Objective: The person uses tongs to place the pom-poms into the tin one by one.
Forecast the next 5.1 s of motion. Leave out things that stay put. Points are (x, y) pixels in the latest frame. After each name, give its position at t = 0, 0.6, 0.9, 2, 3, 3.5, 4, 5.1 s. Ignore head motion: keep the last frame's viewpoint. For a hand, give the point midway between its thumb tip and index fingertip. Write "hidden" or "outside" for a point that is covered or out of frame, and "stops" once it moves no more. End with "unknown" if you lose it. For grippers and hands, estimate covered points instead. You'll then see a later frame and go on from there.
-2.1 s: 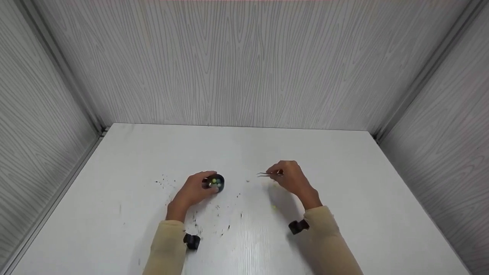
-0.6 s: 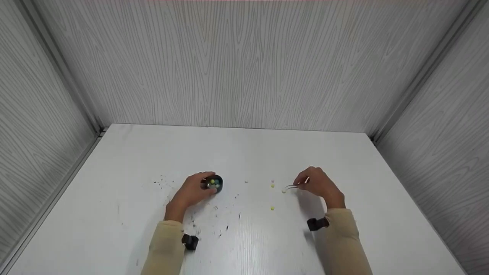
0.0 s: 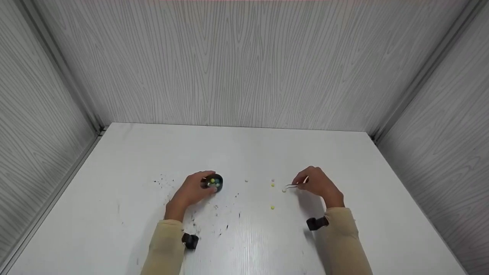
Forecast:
metal tweezers (tongs): (296, 184) (296, 185) (297, 185) (297, 184) (287, 181) (269, 176) (247, 173) (225, 179)
pale yellow pom-pom: (283, 191) (283, 191) (283, 191) (285, 192) (274, 187) (256, 184) (234, 179) (215, 183)
right hand: (293, 182) (293, 183) (293, 183) (293, 182) (282, 178) (265, 174) (243, 170) (221, 174)

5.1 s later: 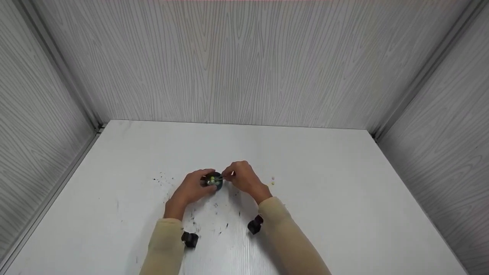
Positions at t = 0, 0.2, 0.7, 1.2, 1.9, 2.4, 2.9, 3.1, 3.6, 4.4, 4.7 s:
metal tweezers (tongs): (225, 177) (225, 177) (243, 172) (271, 176) (285, 177) stops
right hand: (221, 172) (220, 172) (238, 169) (264, 173) (281, 174) (281, 176) (282, 177) (281, 177) (280, 177) (278, 175) (277, 174)

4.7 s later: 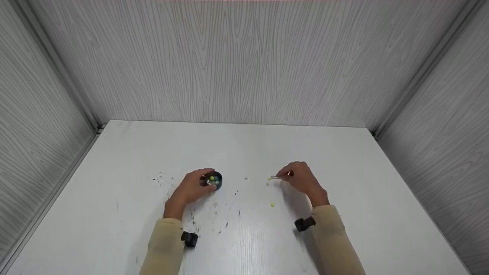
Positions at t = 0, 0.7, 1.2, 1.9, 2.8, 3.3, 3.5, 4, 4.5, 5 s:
metal tweezers (tongs): (282, 176) (259, 170) (238, 172) (225, 176) (225, 176) (249, 172) (258, 171) (276, 171) (284, 174) (285, 175)
yellow pom-pom: (269, 179) (247, 175) (225, 177) (213, 179) hidden hidden hidden hidden hidden hidden
right hand: (277, 173) (254, 168) (233, 169) (221, 171) (221, 171) (245, 169) (254, 168) (271, 168) (279, 171) (281, 172)

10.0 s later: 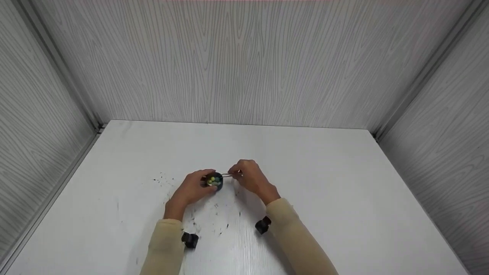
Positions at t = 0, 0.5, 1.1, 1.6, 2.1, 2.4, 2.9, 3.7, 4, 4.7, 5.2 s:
metal tweezers (tongs): (231, 174) (249, 170) (262, 175) (274, 181) (287, 186) (291, 191) (292, 194) (288, 198) (288, 197) (277, 185) (265, 180)
yellow pom-pom: (273, 206) (273, 206) (273, 206) (273, 206) (273, 206) (273, 206) (273, 206) (273, 206) (273, 205) (263, 192) (249, 185)
right hand: (228, 170) (246, 166) (258, 171) (270, 178) (281, 184) (286, 189) (286, 192) (282, 196) (282, 194) (272, 184) (259, 177)

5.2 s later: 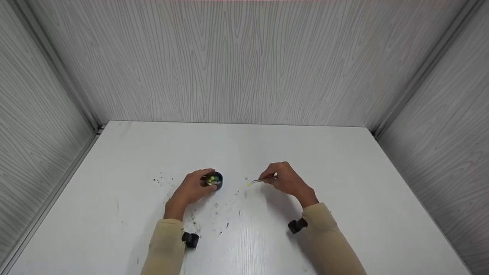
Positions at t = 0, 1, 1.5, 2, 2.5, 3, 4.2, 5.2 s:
metal tweezers (tongs): (264, 180) (236, 177) (230, 178) (227, 178) (245, 172) (261, 172) (259, 176) (253, 172)
yellow pom-pom: (248, 185) (223, 181) (217, 182) hidden hidden hidden hidden hidden
right hand: (259, 177) (233, 173) (227, 173) (224, 172) (240, 168) (257, 169) (255, 173) (250, 169)

